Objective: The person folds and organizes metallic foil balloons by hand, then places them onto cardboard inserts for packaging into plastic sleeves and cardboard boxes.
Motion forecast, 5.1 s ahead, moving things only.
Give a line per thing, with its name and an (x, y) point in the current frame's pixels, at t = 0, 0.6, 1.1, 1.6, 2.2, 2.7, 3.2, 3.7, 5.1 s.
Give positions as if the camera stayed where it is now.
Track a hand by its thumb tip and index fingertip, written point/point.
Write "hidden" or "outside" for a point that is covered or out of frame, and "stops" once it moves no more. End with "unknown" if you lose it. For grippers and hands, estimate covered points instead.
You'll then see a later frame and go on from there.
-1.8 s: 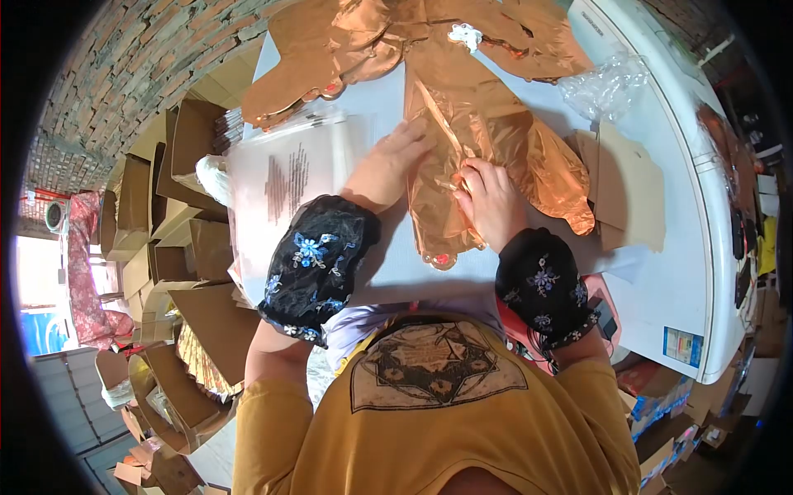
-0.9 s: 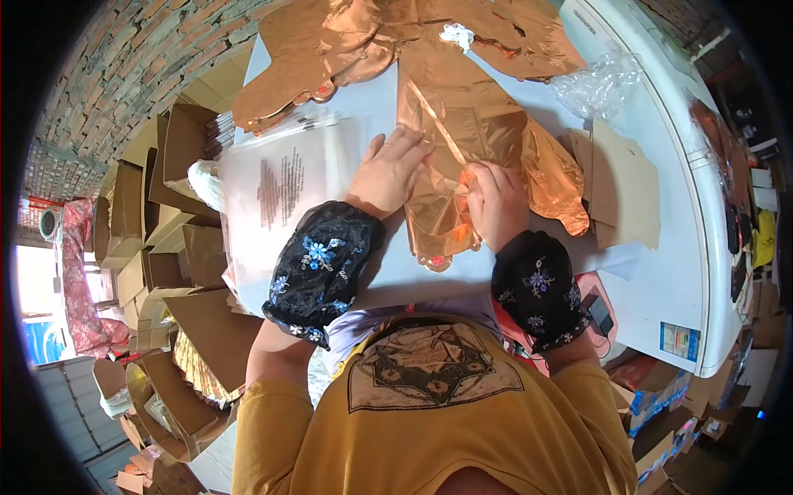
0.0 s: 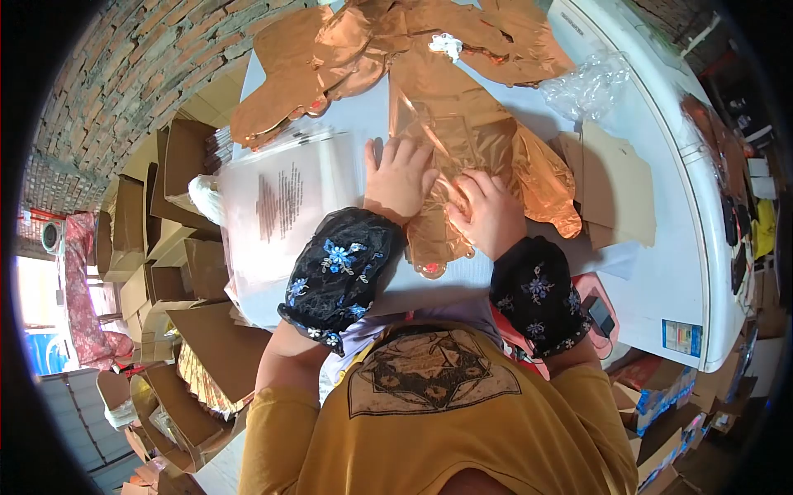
copper foil balloon: (452, 151) (457, 148) (457, 150) (459, 147) (449, 150) (435, 150) stops
right hand: (454, 206)/(462, 181) (458, 205)/(464, 181) (551, 188)/(572, 150) (531, 166)/(549, 145) (521, 165)/(529, 155) (433, 180)/(433, 179) (425, 214)/(414, 194) (425, 226)/(419, 205) (439, 234)/(430, 209)

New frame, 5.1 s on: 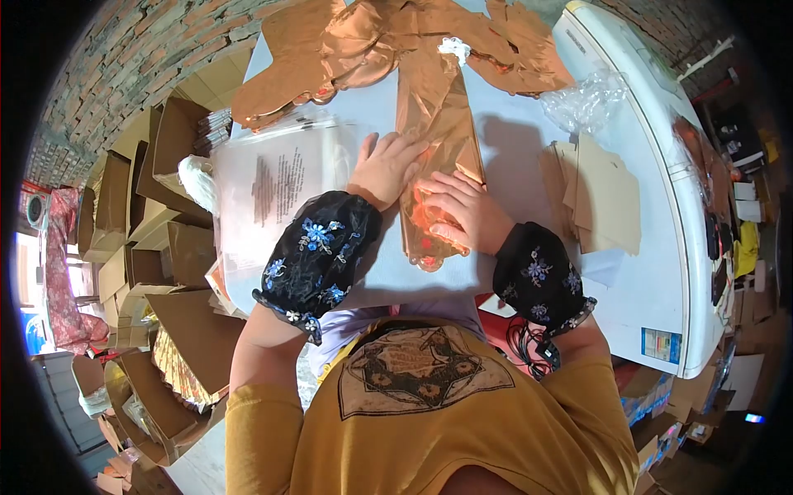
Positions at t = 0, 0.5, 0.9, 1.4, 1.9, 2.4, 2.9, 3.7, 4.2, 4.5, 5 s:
copper foil balloon: (440, 151) (440, 150) (440, 149) (440, 149) (441, 148) (441, 147) (436, 144) (435, 130) (433, 129) (436, 138) (444, 144)
left hand: (416, 166)/(423, 143) (417, 166)/(424, 143) (419, 166)/(424, 143) (411, 163)/(424, 143) (404, 158)/(427, 136) (427, 157)/(438, 132) (438, 167)/(442, 141) (442, 173)/(443, 140) (443, 174)/(442, 144) (441, 173)/(444, 142) (440, 180)/(444, 152)
right hand: (437, 228)/(430, 203) (433, 223)/(428, 188) (430, 226)/(424, 188) (428, 224)/(421, 187) (427, 226)/(422, 190) (426, 228)/(423, 192) (454, 167)/(451, 140) (429, 90)/(439, 62) (390, 107)/(391, 76) (409, 79)/(406, 60) (434, 201)/(439, 144)

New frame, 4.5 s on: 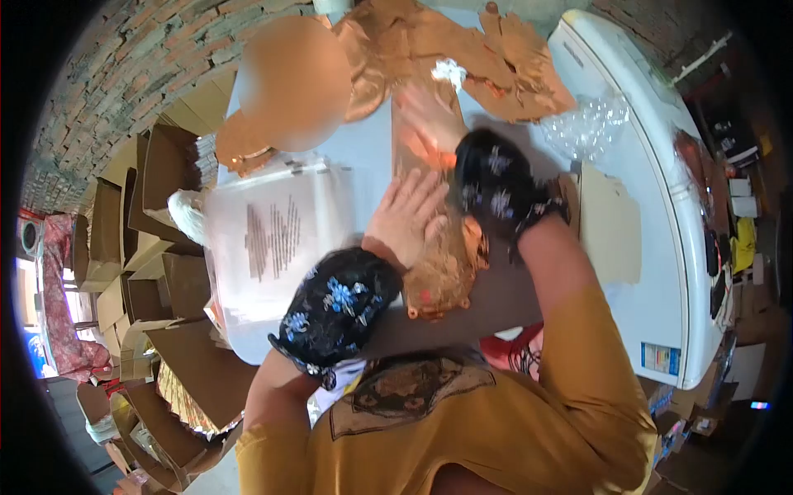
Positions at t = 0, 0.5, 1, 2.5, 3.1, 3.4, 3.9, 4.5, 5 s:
copper foil balloon: (434, 179) (443, 189) (441, 192) (442, 235) (440, 235) (436, 241) (435, 233) (440, 234) (442, 236)
tan cardboard insert: (610, 225) (610, 225) (610, 225) (423, 172) (428, 163) stops
left hand: (441, 219)/(442, 184) (439, 224)/(443, 193) (435, 219)/(442, 186) (442, 220)/(436, 198) (431, 211)/(422, 199) (376, 238)/(378, 224) (391, 235)/(392, 209) (404, 230)/(425, 210) (410, 228)/(440, 209)
right hand: (402, 112)/(398, 88) (434, 249)/(438, 190) (443, 270)/(445, 215) (457, 173)/(452, 150) (437, 177)/(422, 161) (440, 177)/(418, 166) (440, 176)/(418, 167) (442, 175)/(418, 164) (440, 182)/(422, 161)

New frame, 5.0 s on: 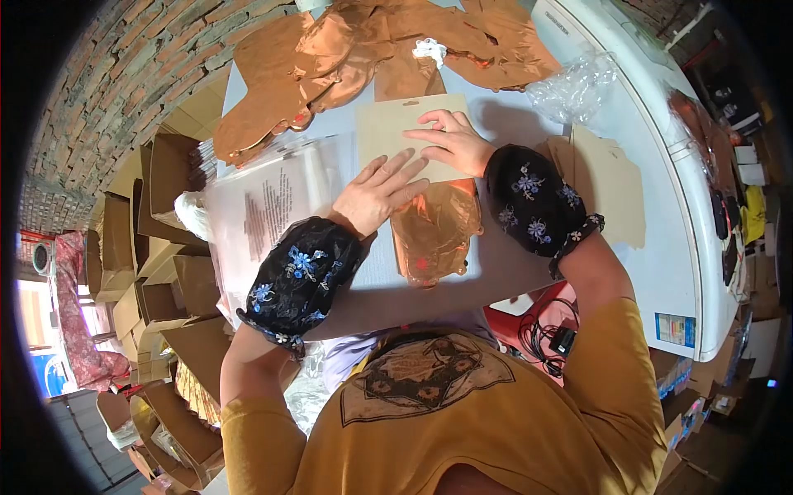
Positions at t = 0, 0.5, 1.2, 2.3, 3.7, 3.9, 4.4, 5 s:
copper foil balloon: (431, 204) (421, 139) (415, 135) (415, 129) (412, 115) (403, 78) (404, 85) (404, 85)
tan cardboard insert: (413, 139) (415, 139) (407, 135) (415, 136) (492, 46) (435, 133) (419, 147) (420, 148)
left hand: (398, 199)/(426, 178) (395, 169)/(389, 171) (394, 167)/(381, 160) (427, 211)/(412, 167) (427, 211)/(409, 167) (428, 212)/(412, 169) (428, 214)/(412, 174) (413, 219)/(399, 192)
right hand: (427, 154)/(407, 135) (438, 130)/(421, 117) (441, 152)/(438, 113) (434, 217)/(426, 170) (543, 63)/(541, 63) (479, 120)/(483, 117) (414, 160)/(404, 138) (415, 160)/(406, 137)

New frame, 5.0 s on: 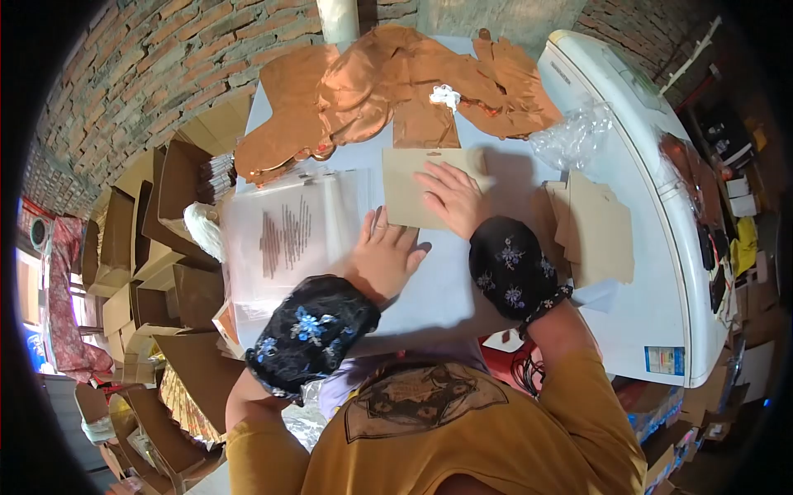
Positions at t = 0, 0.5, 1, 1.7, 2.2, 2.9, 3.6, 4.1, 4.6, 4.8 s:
copper foil balloon: (424, 127) (427, 125) (431, 115) (436, 175) (433, 176) (433, 194) (438, 181) stops
tan cardboard insert: (432, 188) (431, 190) (436, 191) (423, 204) (424, 207) (432, 194) (447, 195) (482, 281) (565, 211) (565, 213)
left hand: (423, 252)/(412, 226) (406, 127)/(394, 121) (414, 126)/(412, 126) (421, 156)/(432, 148) (436, 168)/(444, 158) (438, 188)/(445, 160) (436, 186)/(448, 163) (437, 189)/(449, 165) (443, 194)/(452, 170) (442, 192)/(454, 170)
right hand: (427, 199)/(421, 177) (427, 198)/(421, 175) (428, 199)/(421, 176) (429, 199)/(420, 179) (432, 198)/(426, 182) (439, 175)/(440, 153) (474, 201)/(493, 178) (539, 287)/(537, 271) (570, 235)/(579, 211) (464, 227)/(460, 203)

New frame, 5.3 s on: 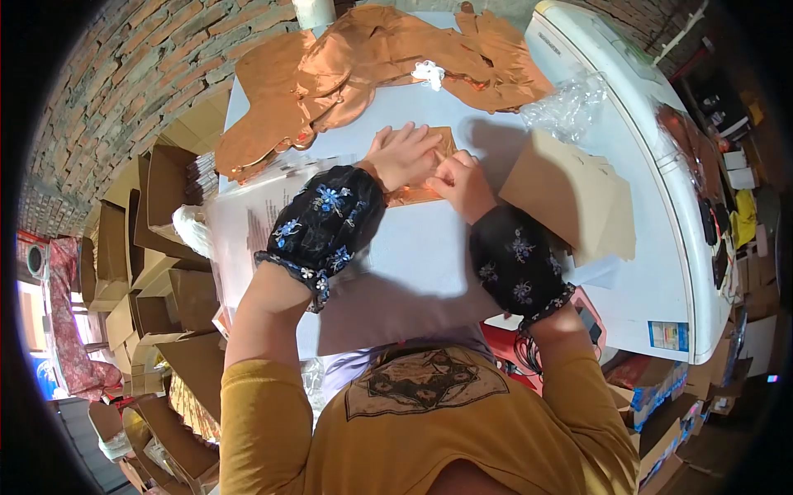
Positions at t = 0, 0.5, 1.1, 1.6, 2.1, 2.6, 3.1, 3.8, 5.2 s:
copper foil balloon: (416, 170) (423, 164) (427, 162) (560, 190) (549, 202) (459, 189) (419, 183) (400, 218) (403, 193)
tan cardboard insert: (555, 186) (555, 186) (555, 186) (555, 186) (506, 195) (425, 225) (481, 192) stops
left hand: (428, 162)/(437, 140) (418, 148)/(409, 107) (403, 128)/(402, 133) (487, 147)/(481, 160) (481, 197)/(474, 203) (408, 230)/(403, 233) (366, 193)/(369, 178) (373, 229)/(371, 181) (388, 206)/(382, 201)
right hand: (433, 183)/(438, 177) (420, 210)/(421, 193) (414, 204)/(418, 180) (585, 207)/(577, 200) (574, 226)/(567, 221) (499, 198)/(487, 195) (440, 215)/(441, 211) (421, 273)/(426, 255) (428, 266)/(428, 261)

